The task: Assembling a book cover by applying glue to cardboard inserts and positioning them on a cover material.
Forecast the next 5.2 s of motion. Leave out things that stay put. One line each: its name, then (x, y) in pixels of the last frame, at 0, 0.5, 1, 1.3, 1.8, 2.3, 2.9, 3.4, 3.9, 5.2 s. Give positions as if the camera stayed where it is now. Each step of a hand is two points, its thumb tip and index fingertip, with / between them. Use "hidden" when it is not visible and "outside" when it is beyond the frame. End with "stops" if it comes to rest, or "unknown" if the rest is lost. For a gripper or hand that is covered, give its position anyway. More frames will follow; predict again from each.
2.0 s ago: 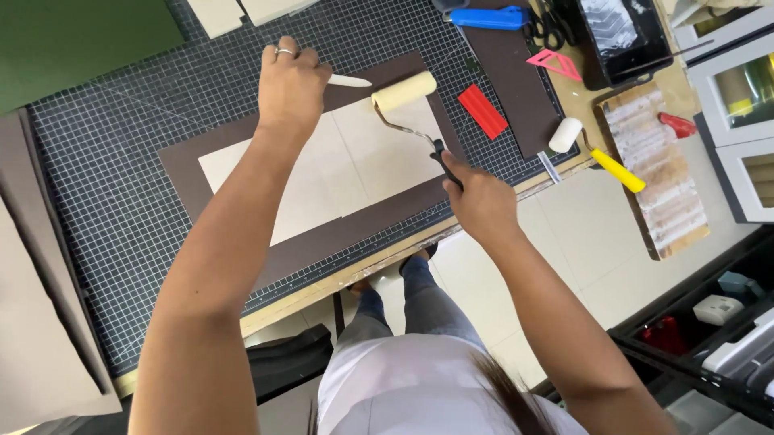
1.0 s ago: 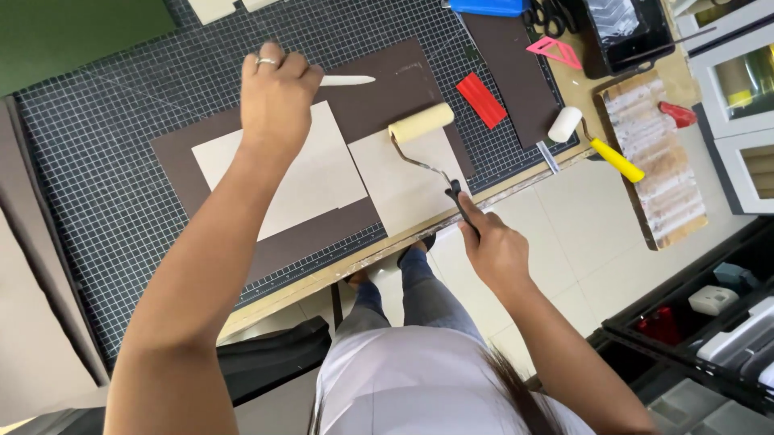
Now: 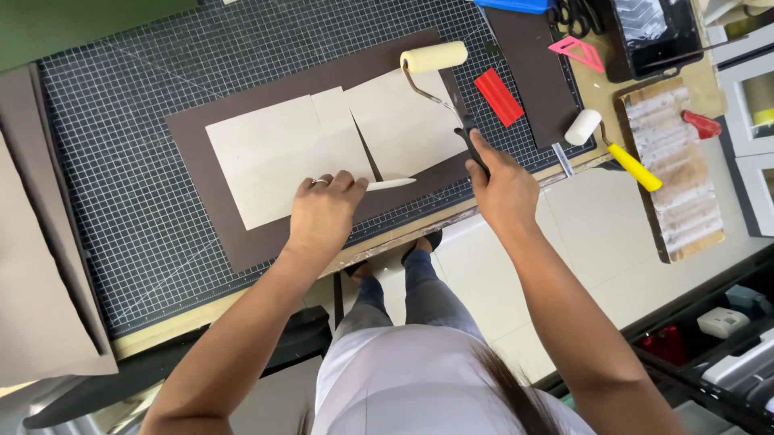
black-handled glue roller: (438, 100) (482, 120) (482, 159) (499, 167) (521, 165) (509, 128) (499, 122) (492, 123) (449, 145) (447, 146)
white bone folder: (380, 185) (371, 178) (337, 68) (346, 76) (349, 74) (353, 73) (359, 73) (393, 89) hidden hidden
left hand: (346, 194)/(359, 188) (335, 186)/(352, 181) (292, 94)/(312, 82) (300, 99)/(320, 89) (298, 98)/(323, 87) (305, 94)/(331, 83) (313, 89)/(339, 80) (358, 87)/(364, 98) (390, 65)/(389, 68) (396, 62)/(395, 66)
right hand: (470, 164)/(472, 133) (505, 192)/(514, 162) (514, 230)/(521, 199) (528, 240)/(534, 210) (605, 195)/(582, 179) (590, 102)/(561, 96) (573, 90)/(546, 91) (564, 93)/(537, 97) (513, 118)/(487, 119) (514, 118)/(488, 119)

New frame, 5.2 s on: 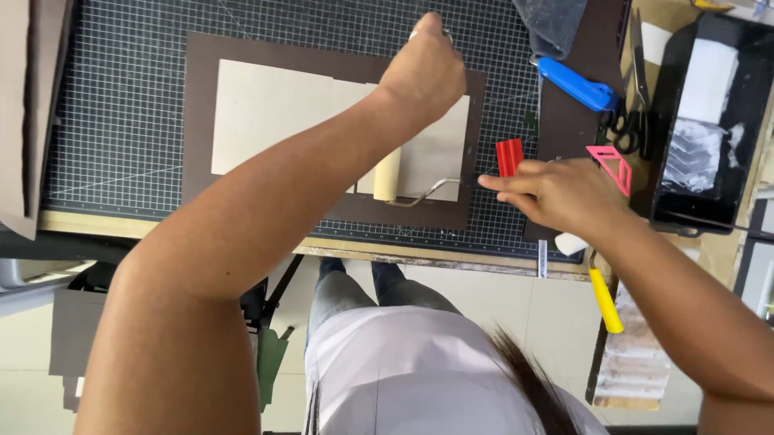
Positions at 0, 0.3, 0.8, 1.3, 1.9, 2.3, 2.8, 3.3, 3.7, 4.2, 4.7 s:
black-handled glue roller: (432, 188) (496, 198) (506, 200) (476, 204) (388, 188) (374, 187) (392, 188) (370, 184) (362, 184) (353, 181) (352, 183)
white bone folder: hidden hidden hidden hidden (244, 107) (326, 109) hidden hidden hidden hidden (336, 133)
left hand: (422, 86)/(421, 88) (422, 82)/(416, 95) (415, 81)/(412, 93) (425, 67)/(419, 83) (183, 102)/(226, 91) (291, 81)/(301, 94) (331, 80)/(337, 81) (327, 77)/(328, 84) (334, 73)/(332, 81) (317, 66)/(323, 82) (301, 97)/(315, 112)
right hand: (505, 196)/(482, 183) (576, 208)/(551, 193) (588, 213)/(563, 198) (557, 222)/(537, 201) (456, 194)/(438, 178) (445, 191)/(420, 177) (459, 196)/(439, 180) (441, 187)/(417, 175) (432, 189)/(411, 175) (422, 185)/(399, 173) (422, 190)/(399, 175)

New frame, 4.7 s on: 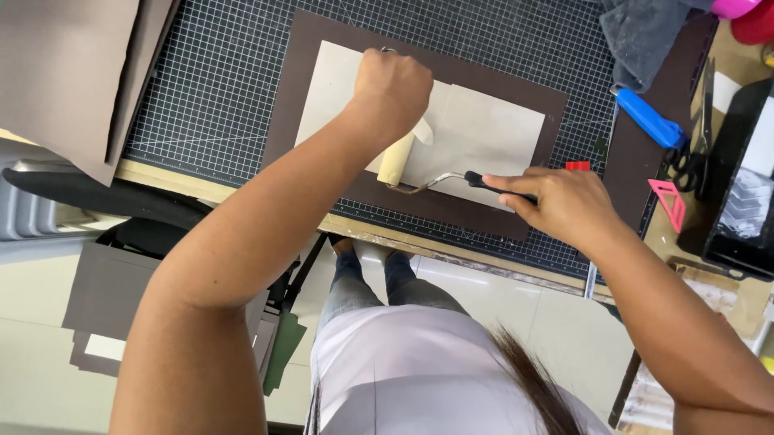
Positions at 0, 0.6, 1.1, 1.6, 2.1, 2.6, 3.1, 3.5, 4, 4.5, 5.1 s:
black-handled glue roller: (437, 180) (436, 179) (436, 181) (436, 179) (439, 181) (402, 171) (398, 170) (356, 155) (370, 160) (349, 151) (377, 159)
white bone folder: (422, 129) (429, 134) (426, 132) (427, 134) (369, 124) (303, 114) (314, 121) hidden hidden hidden hidden
left hand: (398, 90)/(406, 106) (402, 98)/(412, 112) (399, 98)/(407, 113) (394, 100)/(405, 114) (324, 82)/(333, 89) (259, 98)/(266, 111) (278, 84)/(285, 111) (305, 29)/(320, 55) (346, 30)/(351, 52) (362, 35)/(363, 48) (370, 38)/(367, 49)
right hand: (507, 197)/(486, 179) (507, 196)/(487, 179) (507, 197)/(488, 180) (506, 197)/(486, 178) (510, 197)/(488, 180) (467, 189)/(452, 169) (462, 188)/(447, 168) (420, 170)/(404, 154) (435, 177)/(418, 161) (413, 168)/(395, 151) (438, 179)/(423, 161)

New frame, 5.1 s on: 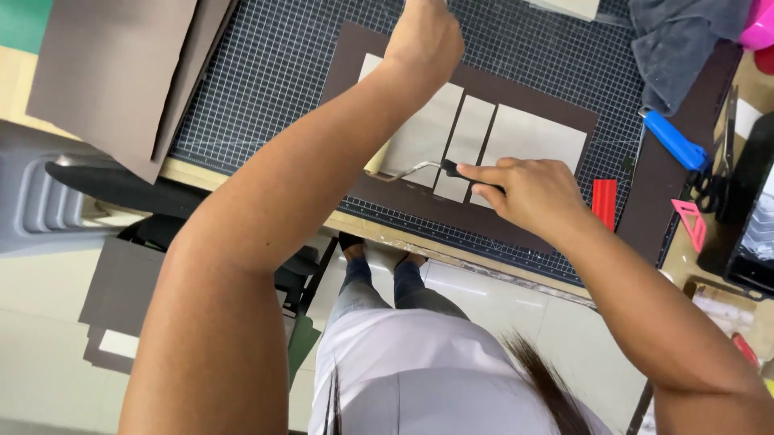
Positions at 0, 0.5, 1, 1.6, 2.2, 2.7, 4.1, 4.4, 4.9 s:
black-handled glue roller: (417, 167) (489, 201) (566, 189) (573, 239) (472, 181) (458, 236) (771, 260) outside (773, 249)
white bone folder: hidden (406, 81) (397, 33) (479, 91) (479, 80) (492, 100) (616, 179) (648, 221) (697, 193)
left hand: (420, 51)/(415, 61) (386, 43)/(388, 58) (354, 7)/(378, 10) (448, 73)/(465, 80) (436, 55)/(449, 71) (445, 70)/(458, 89) (582, 211)/(591, 183) (614, 244)/(622, 225) (625, 174)/(629, 167)
right hand: (479, 188)/(463, 170) (566, 236)/(548, 212) (596, 264)/(609, 238) (587, 318)/(598, 292) (479, 257)/(487, 221) (456, 313)/(470, 281) (756, 309)/outside (762, 305)/outside (691, 203)/(667, 203)

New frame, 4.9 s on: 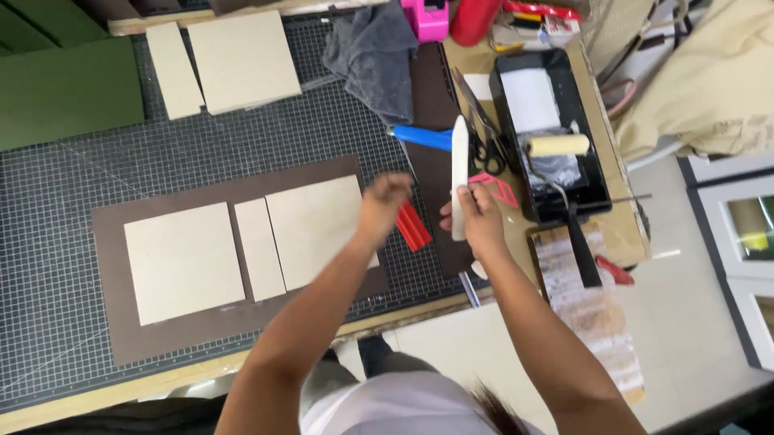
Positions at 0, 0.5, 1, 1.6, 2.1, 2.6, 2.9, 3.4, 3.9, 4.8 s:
white bone folder: (460, 176) (414, 122) (418, 129) (460, 176) (456, 197) stops
square cardboard panel: (184, 263) (184, 263) (184, 263) (184, 263) (184, 263) (180, 261) (158, 269) (91, 281) (123, 283) (146, 275)
grey cloth rag: (373, 60) (374, 48) (380, 54) (352, 94) stops
left hand: (407, 188)/(410, 180) (395, 88)/(389, 91) (405, 87)/(397, 87) (382, 113)/(375, 97) (115, 289)/(110, 272) (141, 300)/(142, 284) (118, 300)/(130, 285) (47, 321)/(40, 291) (92, 312)/(96, 285) (121, 292)/(126, 272)
right hand: (461, 186)/(452, 193) (419, 130)/(417, 129) (427, 143)/(422, 137) (478, 206)/(475, 183) (309, 257)/(301, 243) (252, 264)/(253, 255) (238, 260)/(236, 252) (205, 255)/(202, 247) (212, 258)/(215, 250) (233, 264)/(230, 250)

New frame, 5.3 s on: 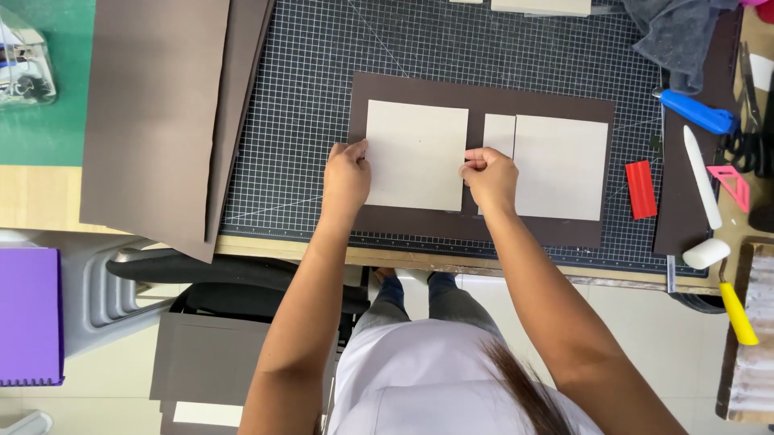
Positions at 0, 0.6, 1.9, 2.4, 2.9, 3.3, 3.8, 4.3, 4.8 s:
narrow cardboard spine strip: (498, 135) (498, 135) (498, 135) (498, 135) (496, 221) (513, 252) (563, 190) (506, 151) (485, 152)
left hand: (358, 164)/(363, 147) (360, 165)/(364, 147) (362, 209)/(392, 120) (470, 128)/(473, 120) (494, 175)/(491, 168) (491, 281)/(535, 269) (550, 219)/(568, 169) (458, 139)/(464, 109) (457, 142)/(461, 126)
right hand: (467, 173)/(466, 158) (467, 171)/(467, 156) (457, 217)/(453, 122) (504, 226)/(515, 213) (498, 278)/(507, 273) (548, 295)/(543, 284) (511, 225)/(542, 196) (479, 183)/(503, 155) (462, 180)/(482, 158)

